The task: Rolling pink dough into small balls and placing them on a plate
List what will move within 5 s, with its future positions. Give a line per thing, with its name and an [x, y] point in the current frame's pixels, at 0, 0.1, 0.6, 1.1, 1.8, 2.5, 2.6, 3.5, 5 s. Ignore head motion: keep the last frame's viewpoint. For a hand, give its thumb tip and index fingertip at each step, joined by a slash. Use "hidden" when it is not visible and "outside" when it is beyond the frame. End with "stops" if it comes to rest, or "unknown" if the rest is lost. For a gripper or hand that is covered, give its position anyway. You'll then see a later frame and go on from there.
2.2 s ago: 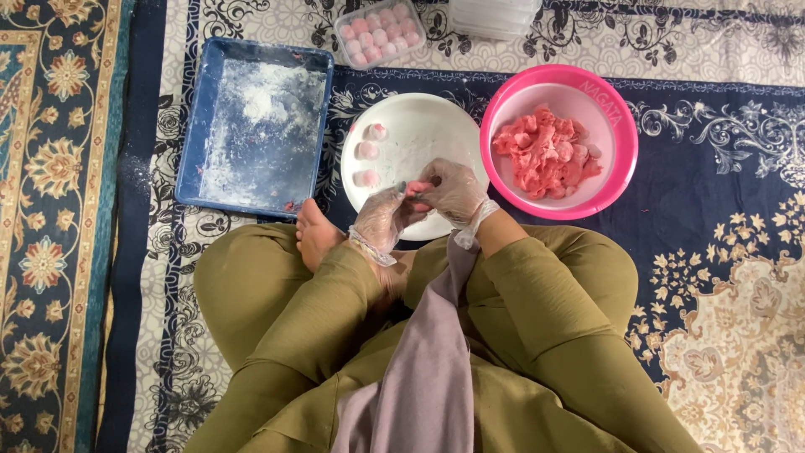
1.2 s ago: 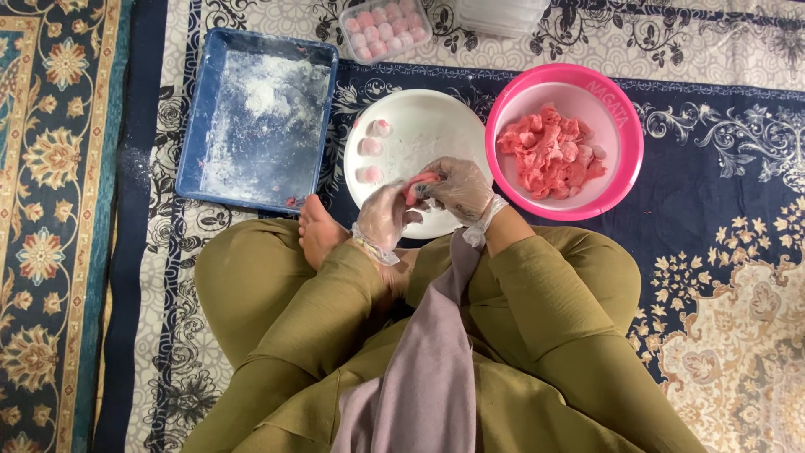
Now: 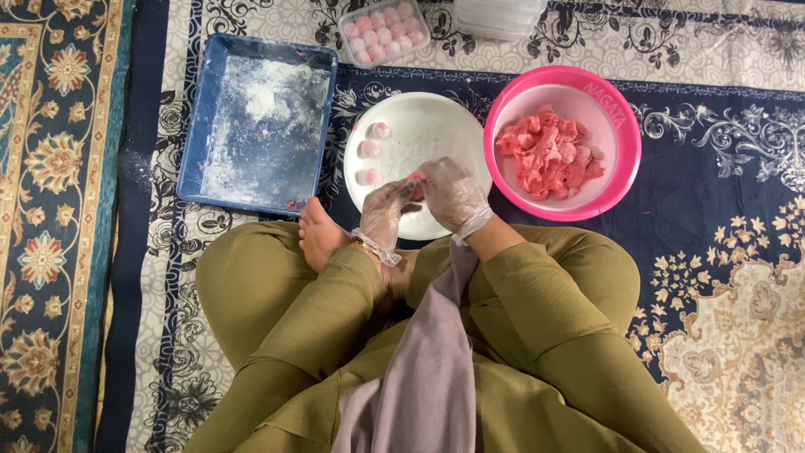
left hand: [416, 188]/[414, 179] [417, 183]/[412, 172] [411, 189]/[406, 186] [423, 195]/[420, 194] [408, 187]/[411, 191] [414, 184]/[407, 178] [416, 186]/[413, 184] [418, 189]/[414, 197] [409, 184]/[406, 184]
right hand: [417, 183]/[413, 174] [411, 191]/[402, 171] [425, 180]/[423, 157] [419, 183]/[420, 184] [414, 199]/[417, 185] [417, 192]/[424, 181] [419, 192]/[421, 185] [416, 181]/[418, 166] [420, 193]/[415, 174]

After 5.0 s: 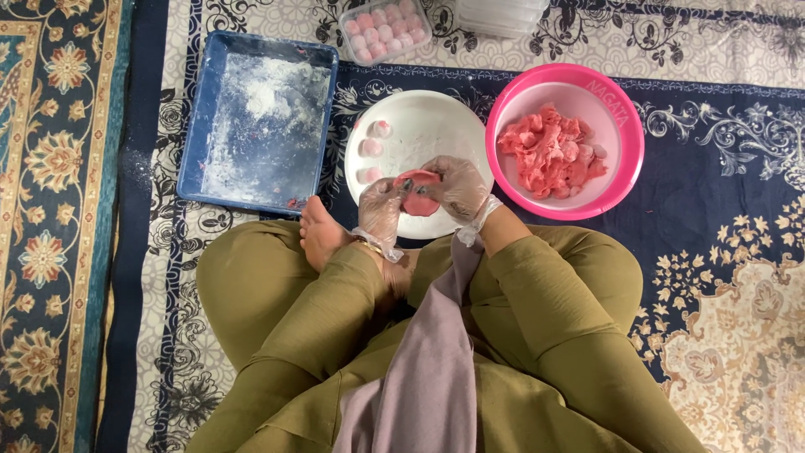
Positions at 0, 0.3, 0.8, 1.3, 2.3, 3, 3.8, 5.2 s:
left hand: [408, 181]/[406, 181] [414, 184]/[407, 177] [405, 174]/[410, 164] [421, 187]/[414, 182] [399, 182]/[398, 181] [422, 190]/[415, 184] [418, 182]/[419, 170] [416, 184]/[411, 185]
right hand: [419, 190]/[414, 171] [424, 173]/[420, 155] [434, 174]/[420, 163] [421, 175]/[423, 169] [401, 209]/[394, 173] [415, 193]/[427, 181] [418, 190]/[420, 174] [407, 183]/[402, 180]

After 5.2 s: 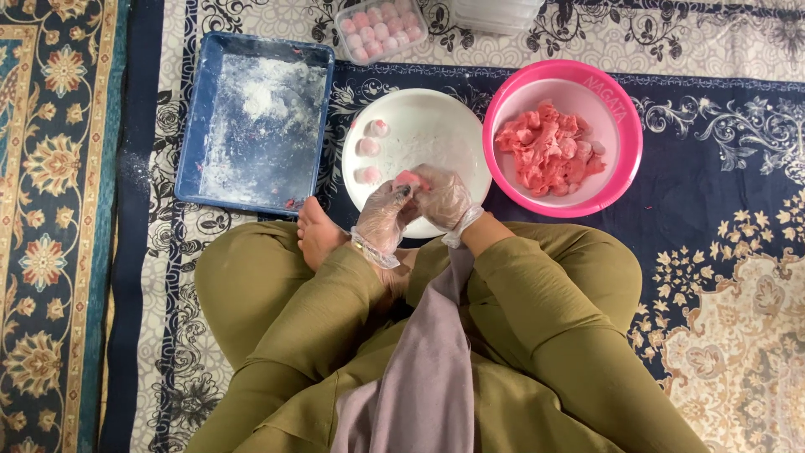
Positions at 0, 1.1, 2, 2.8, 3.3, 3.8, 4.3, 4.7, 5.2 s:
piece of pink dough: [409, 181] [422, 198] [417, 183] [408, 186] [407, 180] [419, 175] [406, 172] [416, 184] [417, 176]
left hand: [416, 184]/[410, 184] [419, 187]/[417, 191] [411, 172]/[402, 162] [405, 178]/[402, 175] [403, 175]/[397, 173] [421, 179]/[413, 177] [403, 175]/[399, 173] [406, 177]/[407, 177] [402, 171]/[399, 170]
right hand: [407, 183]/[401, 180] [424, 175]/[420, 176] [413, 181]/[415, 172] [411, 190]/[417, 168] [415, 177]/[420, 166] [420, 188]/[414, 158] [406, 184]/[416, 166] [426, 166]/[421, 160] [436, 156]/[433, 155]

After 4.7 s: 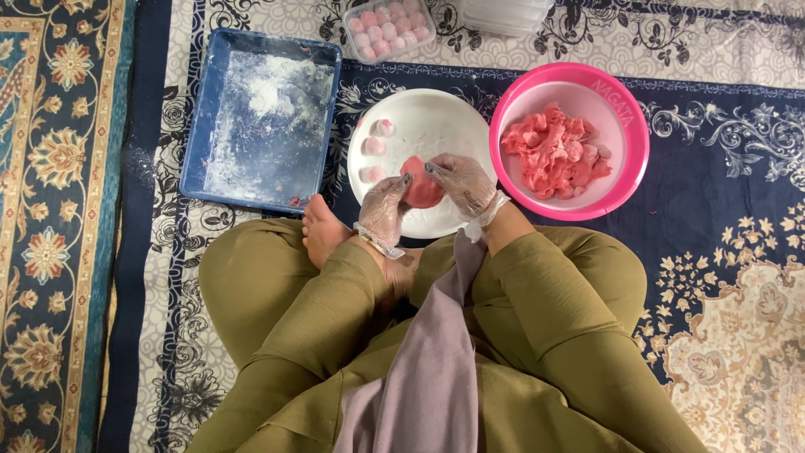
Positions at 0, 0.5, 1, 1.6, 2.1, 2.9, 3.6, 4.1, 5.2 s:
piece of pink dough: [420, 184] [421, 176] [427, 183] [435, 145] [428, 151] [411, 151] [433, 152] [413, 155] [434, 162]
left hand: [410, 177]/[411, 177] [407, 171]/[404, 170] [424, 186]/[417, 173] [422, 138]/[418, 133] [422, 153]/[412, 139] [421, 152]/[410, 142] [427, 156]/[419, 151] [415, 145]/[409, 147] [420, 149]/[424, 149]
right hand: [431, 167]/[426, 160] [440, 157]/[437, 155] [434, 163]/[440, 154] [442, 145]/[459, 106] [448, 141]/[455, 117] [430, 162]/[425, 131] [438, 146]/[441, 143] [423, 160]/[425, 144] [432, 167]/[425, 149]

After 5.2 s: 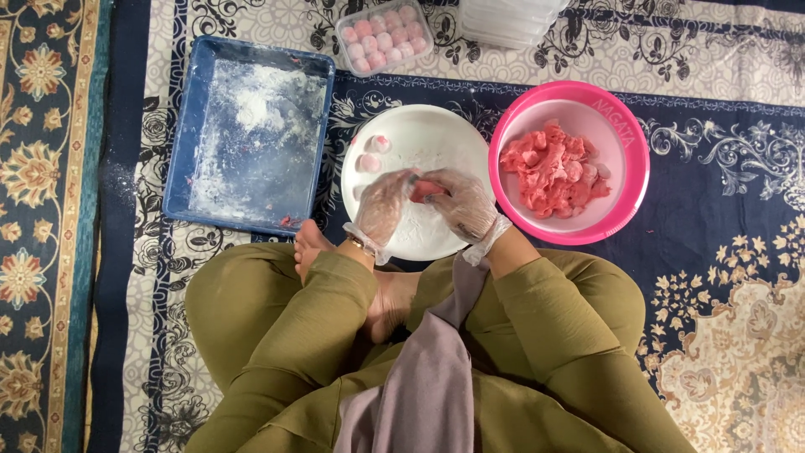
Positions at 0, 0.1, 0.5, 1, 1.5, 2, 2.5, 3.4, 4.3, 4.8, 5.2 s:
piece of pink dough: [426, 190] [425, 186] [412, 181] [418, 182] [403, 172] [422, 185] [427, 184] [425, 175] [414, 187] [399, 178] [410, 176]
left hand: [412, 177]/[416, 176] [423, 179]/[418, 181] [403, 169]/[406, 178] [428, 183]/[416, 165] [417, 177]/[404, 164] [413, 176]/[411, 187] [426, 180]/[424, 175] [426, 182]/[424, 166] [404, 173]/[408, 184] [403, 169]/[400, 180] [426, 185]/[415, 174]
right hand: [425, 195]/[418, 176] [422, 196]/[420, 176] [420, 191]/[427, 172] [413, 200]/[420, 176] [431, 177]/[430, 155] [412, 199]/[416, 180] [415, 198]/[420, 190] [429, 186]/[428, 178] [437, 180]/[431, 179] [419, 184]/[408, 171] [420, 191]/[426, 173]

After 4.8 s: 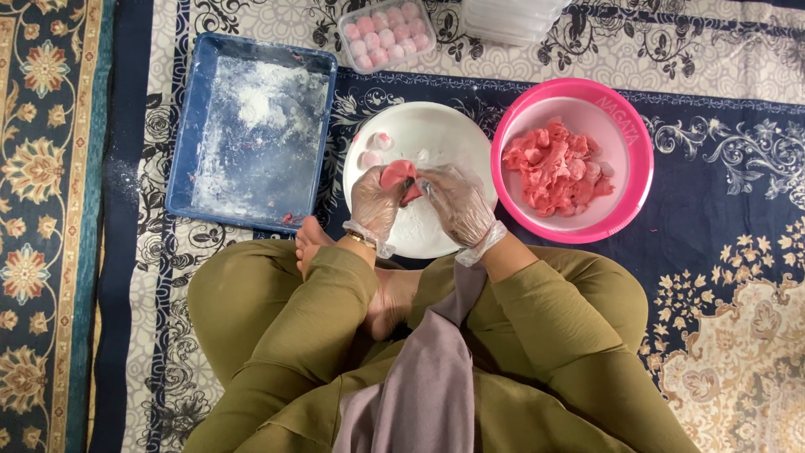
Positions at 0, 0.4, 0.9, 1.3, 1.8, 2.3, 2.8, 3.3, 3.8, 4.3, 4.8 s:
piece of pink dough: [401, 179] [412, 177] [412, 194] [416, 186] [418, 186] [413, 185] [407, 178] [423, 196] [415, 202] [417, 202] [428, 187]
left hand: [405, 170]/[402, 181] [429, 186]/[417, 175] [430, 191]/[429, 192] [411, 183]/[415, 171] [420, 192]/[418, 167] [418, 183]/[422, 176] [414, 181]/[404, 156] [427, 182]/[425, 176] [418, 171]/[422, 175] [417, 166]/[431, 163] [444, 192]/[436, 170]
right hand: [421, 185]/[411, 172] [422, 193]/[428, 174] [412, 196]/[419, 169] [420, 193]/[414, 172] [417, 189]/[416, 174] [409, 192]/[405, 178] [421, 183]/[421, 152] [407, 206]/[408, 183] [402, 220]/[415, 214] [412, 208]/[426, 201] [429, 201]/[433, 168]

